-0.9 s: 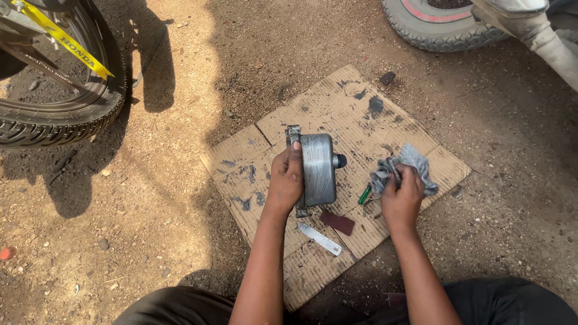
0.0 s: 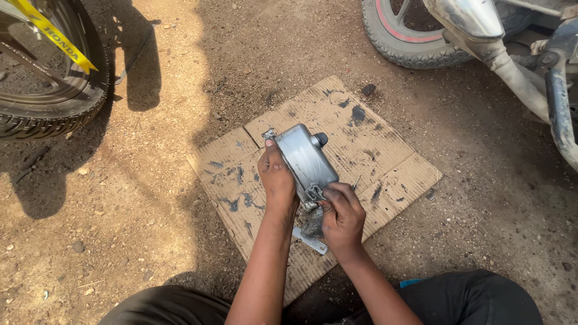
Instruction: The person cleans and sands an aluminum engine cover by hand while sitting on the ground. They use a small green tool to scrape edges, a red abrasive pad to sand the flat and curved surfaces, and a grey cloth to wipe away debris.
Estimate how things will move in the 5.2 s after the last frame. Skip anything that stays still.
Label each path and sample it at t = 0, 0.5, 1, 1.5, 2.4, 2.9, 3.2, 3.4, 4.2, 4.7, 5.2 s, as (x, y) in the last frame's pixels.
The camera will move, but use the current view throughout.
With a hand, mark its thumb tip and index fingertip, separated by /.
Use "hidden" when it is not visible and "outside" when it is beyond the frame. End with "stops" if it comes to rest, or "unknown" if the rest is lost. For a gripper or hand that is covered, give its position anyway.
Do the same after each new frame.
aluminum engine cover: (305, 162) (295, 153) (299, 169) (286, 174) (293, 196) (301, 188) (291, 213) (301, 203) (307, 213) (324, 213) (319, 209)
grey cloth: (314, 215) (325, 232) (362, 166) (363, 171) stops
red abrasive pad: (323, 218) (323, 218) (323, 218) (318, 221) (352, 197) (373, 182) (420, 167) (404, 169) (335, 206) (342, 206) (346, 197)
left hand: (269, 141)/(294, 148) (278, 144)/(293, 161) (255, 164)/(274, 151) (255, 185)/(267, 173) (268, 174)/(287, 160) (249, 191)/(268, 176) (256, 184)/(266, 187) (263, 187)/(277, 185) (281, 193)/(288, 196) (333, 254)/(317, 242) (314, 180)/(319, 188)
right hand: (325, 199)/(322, 189) (311, 173)/(312, 167) (388, 155)/(395, 136) (325, 234)/(324, 216) (340, 205)/(331, 191) (388, 190)/(389, 184) (439, 180)/(445, 171) (421, 181)/(421, 173) (350, 218)/(345, 209) (355, 213)/(348, 217) (356, 201)/(354, 199)

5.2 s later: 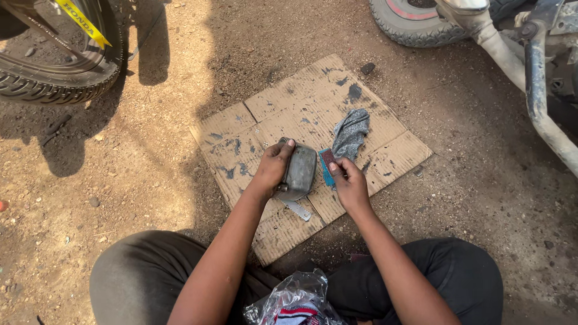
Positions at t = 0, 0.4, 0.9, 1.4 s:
aluminum engine cover: (297, 171) (289, 164) stops
red abrasive pad: (328, 166) (315, 163) (299, 160) (304, 157)
right hand: (331, 165)/(330, 164) (306, 165)/(303, 139) (300, 159)/(305, 134) (305, 147)/(308, 128)

